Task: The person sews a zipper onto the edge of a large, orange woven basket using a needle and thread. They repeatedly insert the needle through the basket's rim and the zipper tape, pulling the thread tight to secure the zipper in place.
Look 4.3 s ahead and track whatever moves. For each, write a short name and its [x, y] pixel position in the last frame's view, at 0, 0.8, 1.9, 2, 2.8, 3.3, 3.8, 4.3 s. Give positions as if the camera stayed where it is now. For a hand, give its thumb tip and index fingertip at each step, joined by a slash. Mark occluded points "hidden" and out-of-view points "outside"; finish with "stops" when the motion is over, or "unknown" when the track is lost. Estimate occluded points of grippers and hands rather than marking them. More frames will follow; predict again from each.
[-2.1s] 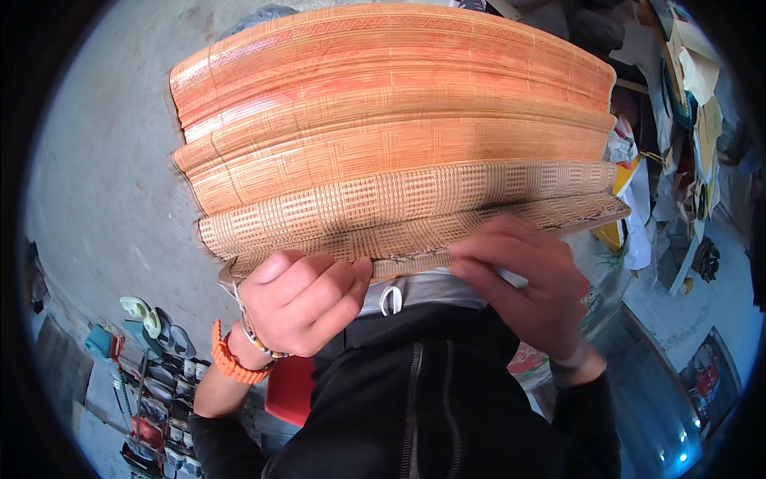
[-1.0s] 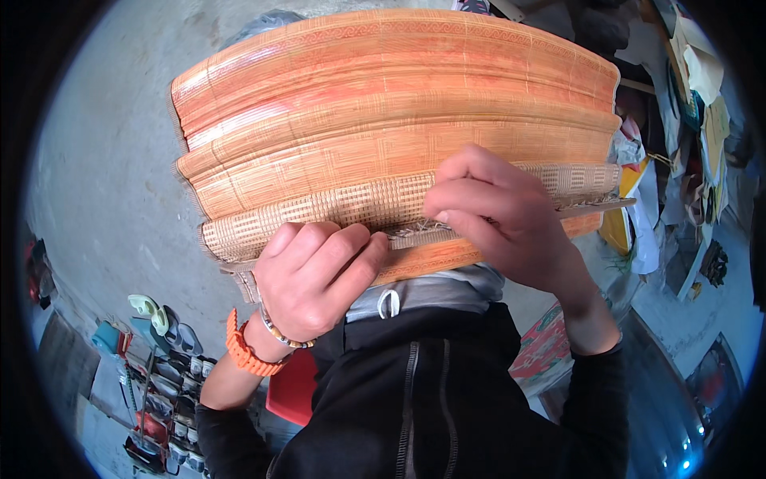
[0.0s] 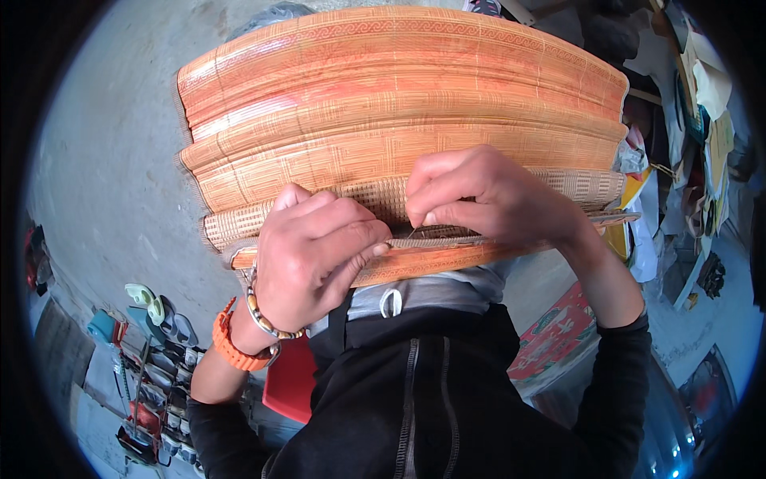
sewing needle: [413, 231] [411, 237] [413, 227] [414, 222] [428, 191] [439, 167] [443, 107] hidden
black sewing thread: [407, 237] [410, 244] [411, 236] [411, 233] [399, 212] [406, 181] [422, 140] [411, 165]
left hand: [374, 249]/[380, 234] [384, 255]/[378, 246] [383, 247]/[378, 239] [382, 249]/[378, 240] [375, 210]/[367, 206] [375, 184]/[367, 178] [420, 155]/[410, 143] [386, 178]/[389, 196]
right hand: [435, 220]/[421, 222] [425, 225]/[418, 229] [426, 215]/[419, 219] [426, 213]/[418, 216] [415, 193]/[400, 184] [452, 163]/[450, 162] [439, 126]/[438, 124] [435, 149]/[430, 147]

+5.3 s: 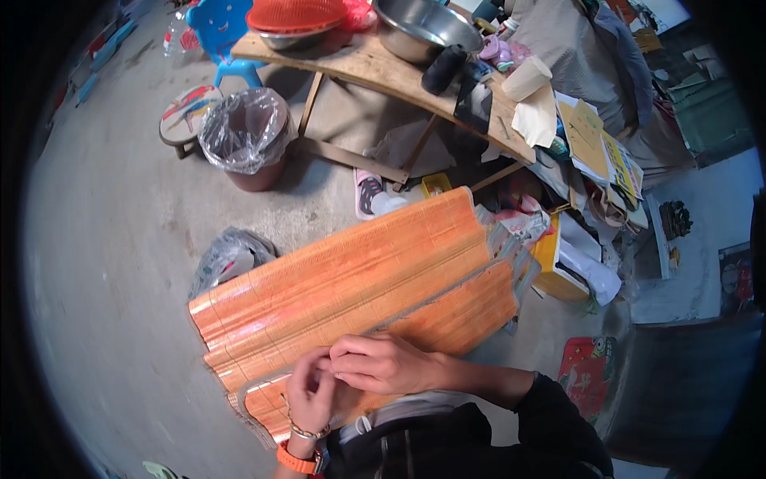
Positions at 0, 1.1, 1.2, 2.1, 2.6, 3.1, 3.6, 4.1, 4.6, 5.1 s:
orange woven bamboo mat: [365, 305] [349, 327] [354, 325] [335, 333] [330, 332] [331, 333] [335, 331] [335, 331] [328, 335] [323, 336]
small metal blade: [507, 128] hidden hidden [352, 332] [301, 366] [302, 375] [319, 285] stops
black sewing thread: hidden [304, 366] [308, 363] [303, 367] [301, 368] [295, 368] [299, 368] [303, 369] [307, 369] [333, 348]
left hand: [333, 370]/[331, 358] [293, 371]/[293, 369] [294, 368]/[294, 367] [294, 370]/[289, 373] [295, 370]/[291, 376] [282, 368]/[281, 376] [260, 327]/[262, 339] [278, 296]/[260, 306] [284, 367]/[285, 375] [318, 375]/[325, 377]
right hand: [346, 376]/[340, 368] [503, 123]/[511, 121] [506, 123]/[513, 120] [380, 339]/[387, 342] [318, 377]/[326, 379] [316, 388]/[325, 385] [339, 287]/[343, 283] [340, 312]/[341, 308] [334, 365]/[329, 358] [343, 353]/[344, 353]

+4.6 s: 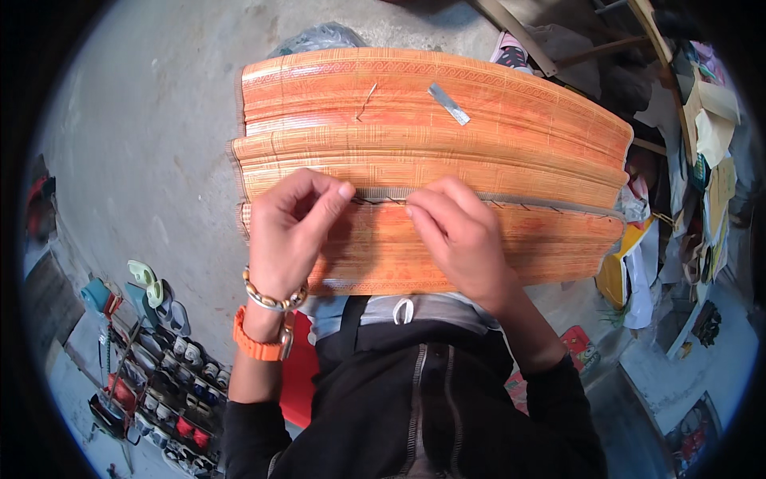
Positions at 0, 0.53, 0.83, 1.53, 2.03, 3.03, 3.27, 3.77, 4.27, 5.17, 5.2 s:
black sewing thread: [377, 202] [423, 191] [422, 200] [416, 199] [421, 203] [414, 201] [415, 196] [418, 193] [416, 195] [423, 201] [423, 200]
left hand: [348, 186]/[341, 198] [386, 217]/[392, 224] [409, 205]/[420, 226] [411, 204]/[418, 216] [412, 202]/[418, 214] [416, 213]/[415, 214] [415, 212]/[414, 213] [412, 203]/[415, 211] [414, 210]/[409, 210] [407, 200]/[412, 209] [407, 201]/[412, 209]
right hand: [414, 213]/[415, 201] [432, 205]/[436, 205] [428, 208]/[431, 207] [427, 210]/[427, 204] [435, 225]/[437, 196] [430, 199]/[432, 194] [431, 198]/[431, 181] [434, 200]/[445, 175] [426, 199]/[432, 164] [442, 212]/[442, 205] [437, 212]/[438, 205]

